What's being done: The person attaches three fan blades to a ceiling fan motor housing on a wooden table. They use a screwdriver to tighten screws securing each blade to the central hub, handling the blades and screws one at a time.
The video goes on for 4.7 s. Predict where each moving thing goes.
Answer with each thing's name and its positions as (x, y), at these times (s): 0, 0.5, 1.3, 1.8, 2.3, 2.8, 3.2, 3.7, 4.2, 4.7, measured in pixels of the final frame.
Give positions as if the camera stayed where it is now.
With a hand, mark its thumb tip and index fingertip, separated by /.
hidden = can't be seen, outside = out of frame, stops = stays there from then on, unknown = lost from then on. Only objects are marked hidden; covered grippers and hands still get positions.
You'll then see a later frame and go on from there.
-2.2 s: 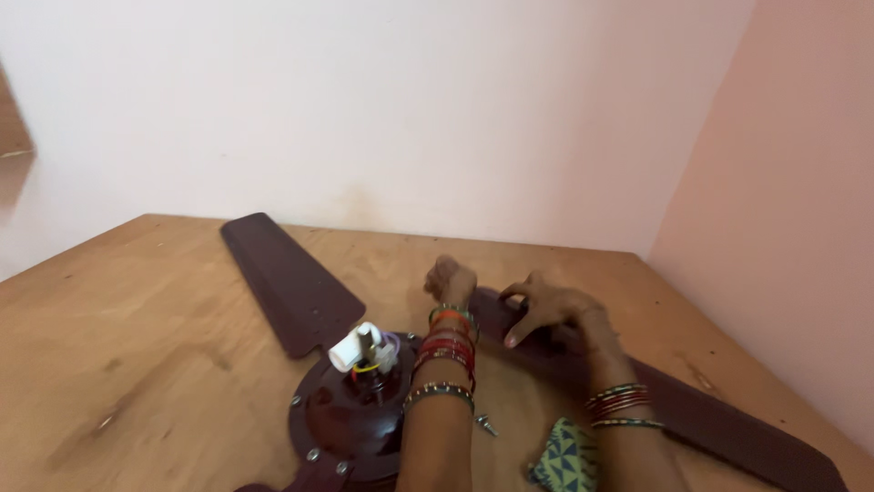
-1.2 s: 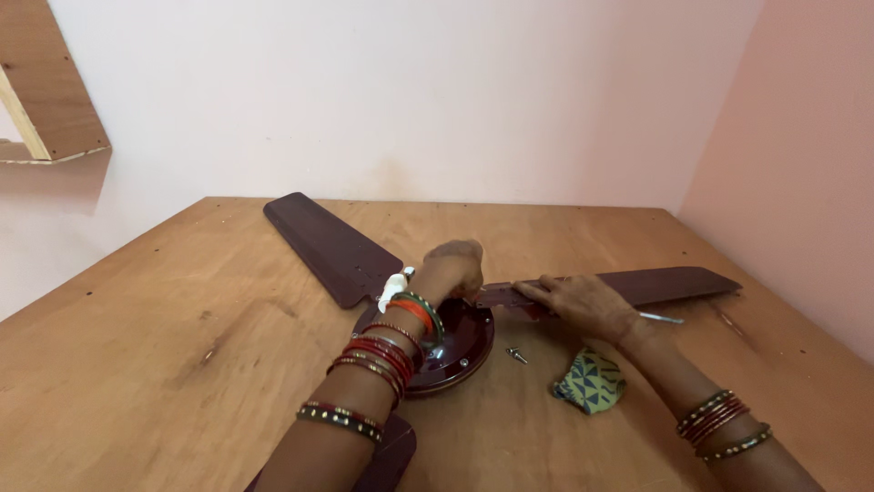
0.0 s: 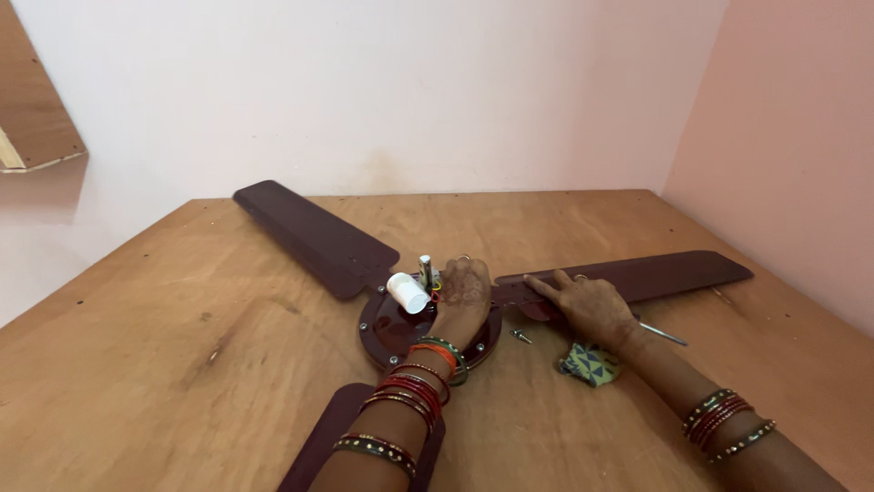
black-handled screwdriver: (647, 327) (654, 325) (714, 349) hidden hidden hidden hidden (580, 386) stops
small silver screw: (522, 336) (522, 336) (522, 336) hidden hidden hidden hidden hidden hidden (492, 274)
right hand: (562, 304)/(528, 274) (570, 303)/(532, 275) (580, 321)/(571, 309) (523, 352)/(524, 345) (527, 354)/(524, 347) (531, 357)/(523, 350) (517, 378)/(514, 369) (525, 365)/(514, 362) (521, 284)/(511, 286) (495, 275)/(488, 276)

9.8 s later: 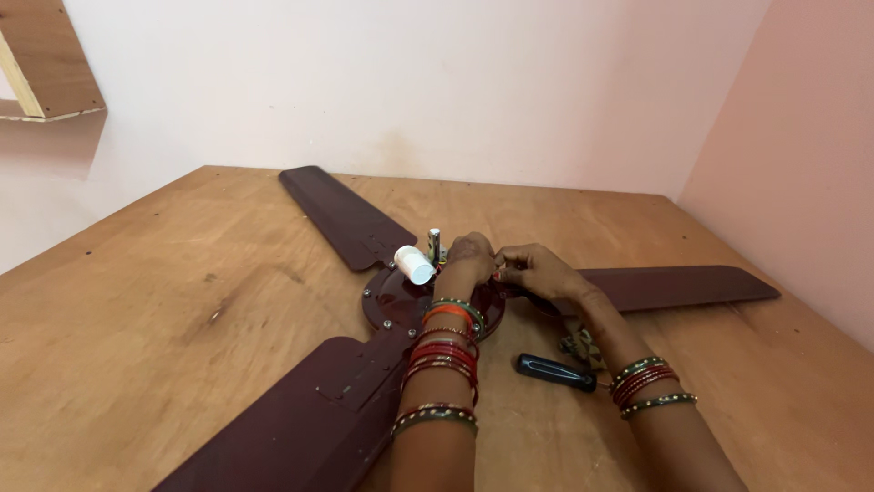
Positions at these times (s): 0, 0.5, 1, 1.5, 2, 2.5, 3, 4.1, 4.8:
left hand: (494, 265)/(487, 255) (488, 249)/(488, 250) (494, 244)/(485, 247) (488, 247)/(480, 249) (486, 242)/(484, 248) (494, 242)/(484, 247) (486, 241)/(481, 247) (493, 251)/(483, 253) (478, 233)/(480, 230)
right hand: (498, 273)/(493, 275) (495, 269)/(491, 264) (497, 268)/(495, 269) (498, 254)/(495, 253) (497, 268)/(489, 256) (495, 261)/(489, 259) (503, 266)/(489, 251) (510, 274)/(503, 274) (502, 280)/(501, 267)

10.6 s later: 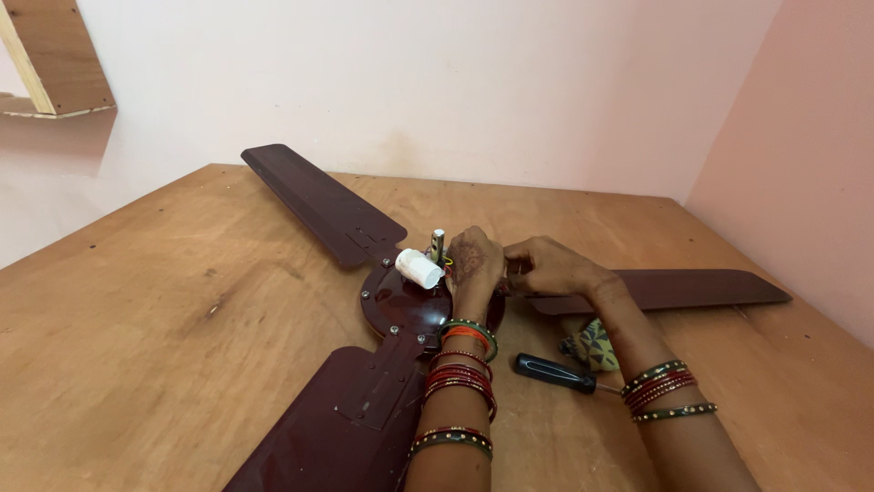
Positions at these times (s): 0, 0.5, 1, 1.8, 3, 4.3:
black-handled screwdriver: (575, 380) (575, 380) (575, 380) (575, 380) (575, 380) (511, 224)
left hand: (488, 243)/(485, 249) (487, 241)/(484, 247) (488, 243)/(484, 249) (491, 241)/(488, 246) (489, 241)/(489, 246) (493, 193)/(493, 191)
right hand: (510, 283)/(508, 284) (505, 287)/(503, 285) (508, 289)/(506, 288) (515, 289)/(517, 286) (521, 288)/(522, 294) (517, 190)/(513, 185)

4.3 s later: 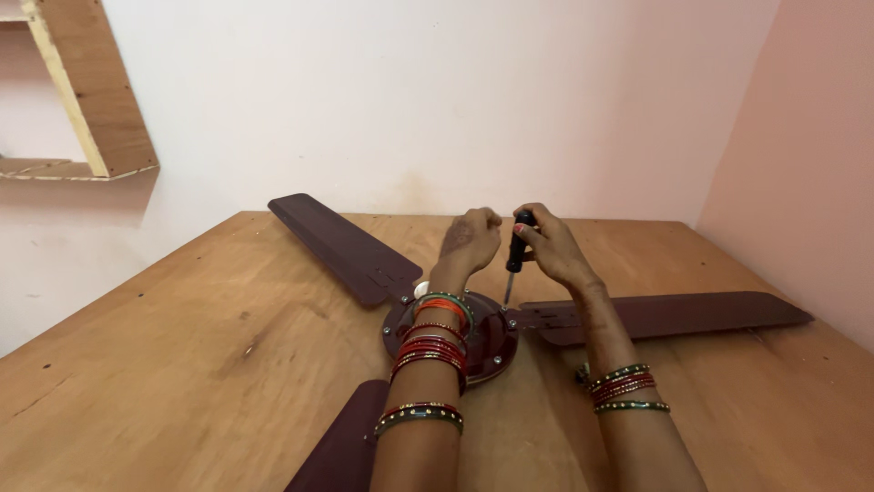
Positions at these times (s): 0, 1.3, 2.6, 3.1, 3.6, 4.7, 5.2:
black-handled screwdriver: (516, 256) (510, 263) (507, 267) (507, 265) (511, 268) (514, 271) (516, 274)
left hand: (497, 227)/(498, 225) (518, 277)/(499, 274) (515, 280)/(497, 279) (521, 273)/(501, 280) (517, 279)/(501, 282) (487, 304)/(476, 301) (488, 296)/(482, 292)
right hand: (518, 225)/(514, 220) (498, 239)/(524, 235) (506, 240)/(496, 224) (505, 237)/(504, 220) (510, 242)/(507, 221) stops

